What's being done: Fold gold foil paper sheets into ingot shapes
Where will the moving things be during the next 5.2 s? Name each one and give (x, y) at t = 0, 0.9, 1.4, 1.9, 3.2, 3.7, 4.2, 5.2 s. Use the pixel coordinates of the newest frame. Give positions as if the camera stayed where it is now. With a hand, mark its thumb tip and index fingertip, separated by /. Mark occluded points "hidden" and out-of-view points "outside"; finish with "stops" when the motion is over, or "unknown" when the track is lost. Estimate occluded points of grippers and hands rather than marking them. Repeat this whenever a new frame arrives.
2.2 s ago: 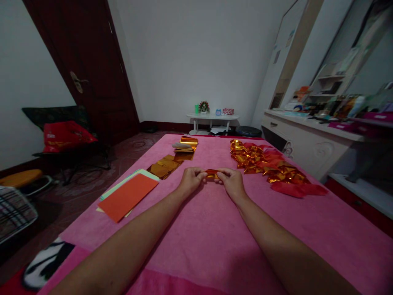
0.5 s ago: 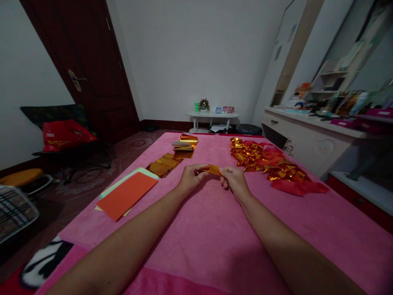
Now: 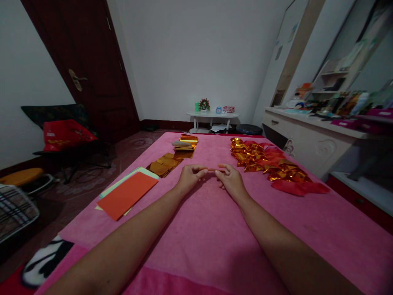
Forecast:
right hand: (216, 171)/(218, 167) (215, 172)/(214, 172) stops

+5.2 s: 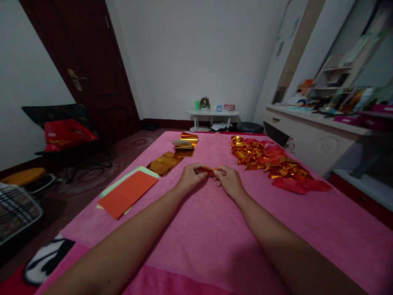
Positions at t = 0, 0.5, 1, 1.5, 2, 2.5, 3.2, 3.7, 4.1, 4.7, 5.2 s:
left hand: (207, 175)/(210, 170) (207, 174)/(208, 168) (205, 172)/(203, 173) (206, 171)/(202, 175) (206, 169)/(201, 176) (207, 166)/(205, 175) (205, 163)/(210, 172) (204, 162)/(203, 175) (206, 164)/(203, 176) (200, 160)/(204, 173) (210, 170)/(211, 176)
right hand: (215, 171)/(213, 172) (216, 174)/(213, 171) (217, 173)/(215, 171) (218, 172)/(217, 174) (216, 172)/(219, 178) (217, 169)/(218, 175) stops

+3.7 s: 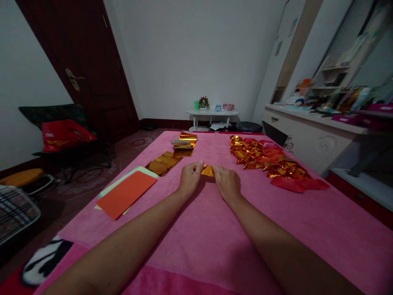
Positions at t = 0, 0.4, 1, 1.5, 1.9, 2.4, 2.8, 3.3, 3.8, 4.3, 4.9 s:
folded gold foil ingot: (208, 171) (209, 172) (208, 170) (210, 165) (226, 170) (258, 169) hidden hidden hidden hidden hidden
gold foil paper sheet: hidden hidden hidden hidden hidden hidden hidden hidden (155, 170) (164, 162) (180, 146)
left hand: (203, 162)/(202, 174) (205, 163)/(202, 176) (199, 160)/(202, 173) (208, 170)/(210, 176) (210, 171)/(210, 178) (209, 172)/(211, 178) (204, 170)/(206, 169) (165, 163)/(163, 162) (154, 183)/(155, 173) (164, 167)/(163, 164) (177, 154)/(174, 156)
right hand: (216, 167)/(215, 173) (218, 165)/(215, 173) (218, 164)/(215, 172) (216, 167)/(215, 175) (237, 167)/(234, 167) (269, 165)/(265, 162) (217, 175)/(212, 175) (214, 179)/(208, 179) stops

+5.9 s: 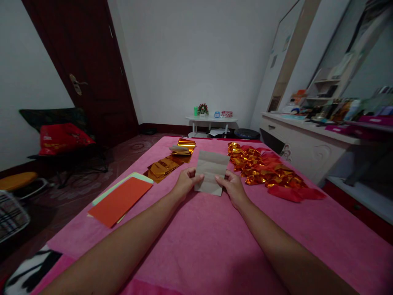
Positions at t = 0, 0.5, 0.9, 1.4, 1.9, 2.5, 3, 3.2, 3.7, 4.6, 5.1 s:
gold foil paper sheet: (211, 172) (213, 178) (211, 174) (211, 175) (209, 178) (210, 184) (216, 184) (218, 184) (215, 181) stops
left hand: (206, 176)/(205, 172) (204, 179)/(206, 172) (205, 174)/(206, 172) (209, 179)/(208, 181) (205, 173)/(204, 175) (205, 174)/(203, 175) (208, 177)/(207, 179) (210, 179)/(208, 180) (204, 175)/(203, 176) stops
right hand: (216, 176)/(214, 171) (223, 175)/(220, 170) (216, 176)/(214, 171) (219, 172)/(215, 175) (218, 174)/(217, 181) (219, 175)/(218, 179) (222, 172)/(221, 174) (223, 172)/(223, 174) stops

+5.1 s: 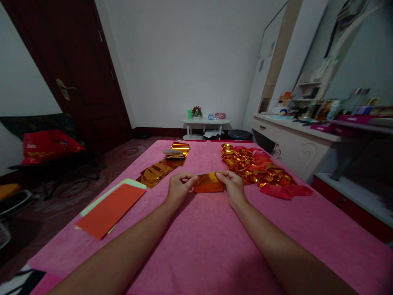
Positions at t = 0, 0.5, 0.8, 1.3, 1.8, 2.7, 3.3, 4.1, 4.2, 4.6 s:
gold foil paper sheet: (208, 183) (208, 183) (208, 184) (207, 185) (206, 188) (206, 192) stops
left hand: (198, 178)/(198, 180) (197, 177)/(197, 179) (198, 177)/(197, 179) (197, 177)/(196, 179) (194, 179)/(195, 176) (197, 186)/(198, 187) (201, 190)/(201, 190) stops
right hand: (217, 174)/(218, 174) (217, 174)/(218, 174) (217, 173)/(219, 174) (217, 174)/(221, 174) (214, 178)/(217, 177) (215, 183)/(213, 182) (214, 182)/(214, 179) stops

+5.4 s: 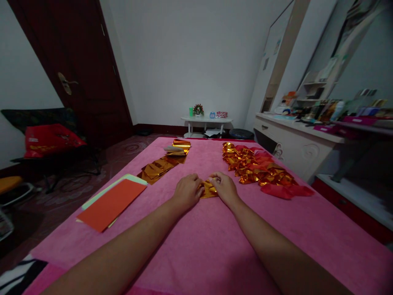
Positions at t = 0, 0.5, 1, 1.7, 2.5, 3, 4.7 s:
gold foil paper sheet: (209, 189) (208, 189) (208, 189) (207, 187) (207, 180) (206, 169) (204, 167)
left hand: (203, 188)/(201, 187) (203, 188)/(201, 188) (203, 187)/(201, 187) (208, 193)/(202, 188) (203, 180)/(203, 181) (208, 174)/(204, 183) (204, 173)/(201, 185)
right hand: (211, 179)/(209, 178) (209, 178)/(208, 179) (209, 178)/(209, 178) (211, 183)/(209, 177) (214, 174)/(218, 166) (207, 175)/(208, 176) (214, 171)/(215, 182)

